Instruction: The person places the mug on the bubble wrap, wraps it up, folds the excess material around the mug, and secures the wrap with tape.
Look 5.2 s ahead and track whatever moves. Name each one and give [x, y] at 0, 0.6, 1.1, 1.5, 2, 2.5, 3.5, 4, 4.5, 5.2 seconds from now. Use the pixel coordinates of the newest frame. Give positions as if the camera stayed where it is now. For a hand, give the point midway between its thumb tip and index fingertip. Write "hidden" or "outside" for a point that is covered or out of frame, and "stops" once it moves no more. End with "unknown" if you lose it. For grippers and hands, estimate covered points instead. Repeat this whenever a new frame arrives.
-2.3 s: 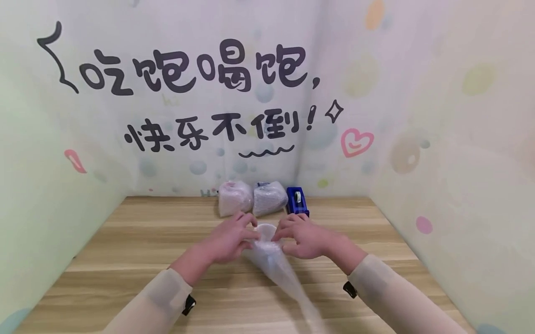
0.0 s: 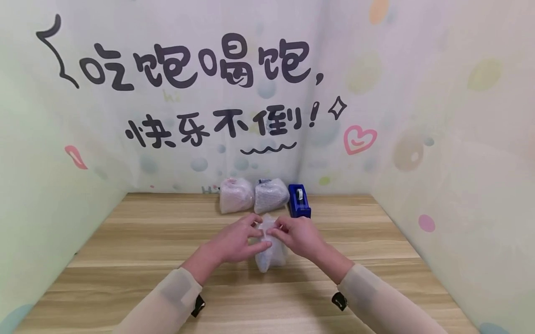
right hand: [271, 234] [270, 247] [271, 247] [271, 246] [273, 246] [302, 200] unknown

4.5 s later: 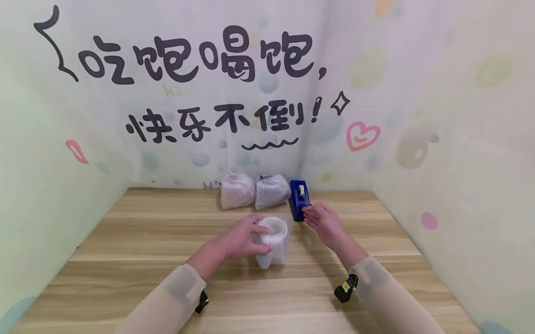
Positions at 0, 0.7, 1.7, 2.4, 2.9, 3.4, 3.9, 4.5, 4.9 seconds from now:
strip of clear tape: [303, 203] [304, 208] hidden [302, 223] [302, 223] [302, 214] [292, 218] [273, 210] [272, 211]
right hand: [309, 209] [303, 220] [307, 238] [301, 212] [302, 217] [302, 211] [293, 213] [271, 203] [270, 202]

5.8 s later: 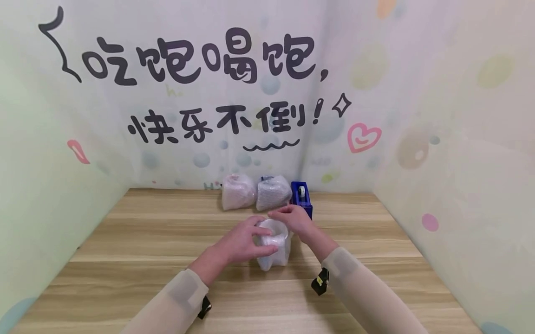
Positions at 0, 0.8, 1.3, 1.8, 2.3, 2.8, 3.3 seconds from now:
white mug in bubble wrap: [273, 244] [274, 244] [275, 244] [274, 244] [273, 243] [269, 238] [263, 226]
left hand: [273, 242] [275, 241] [277, 239] [277, 242] [265, 211] [259, 223] [251, 222]
right hand: [273, 213] [267, 221] [270, 222] [269, 221] [274, 231] [276, 248] [277, 225]

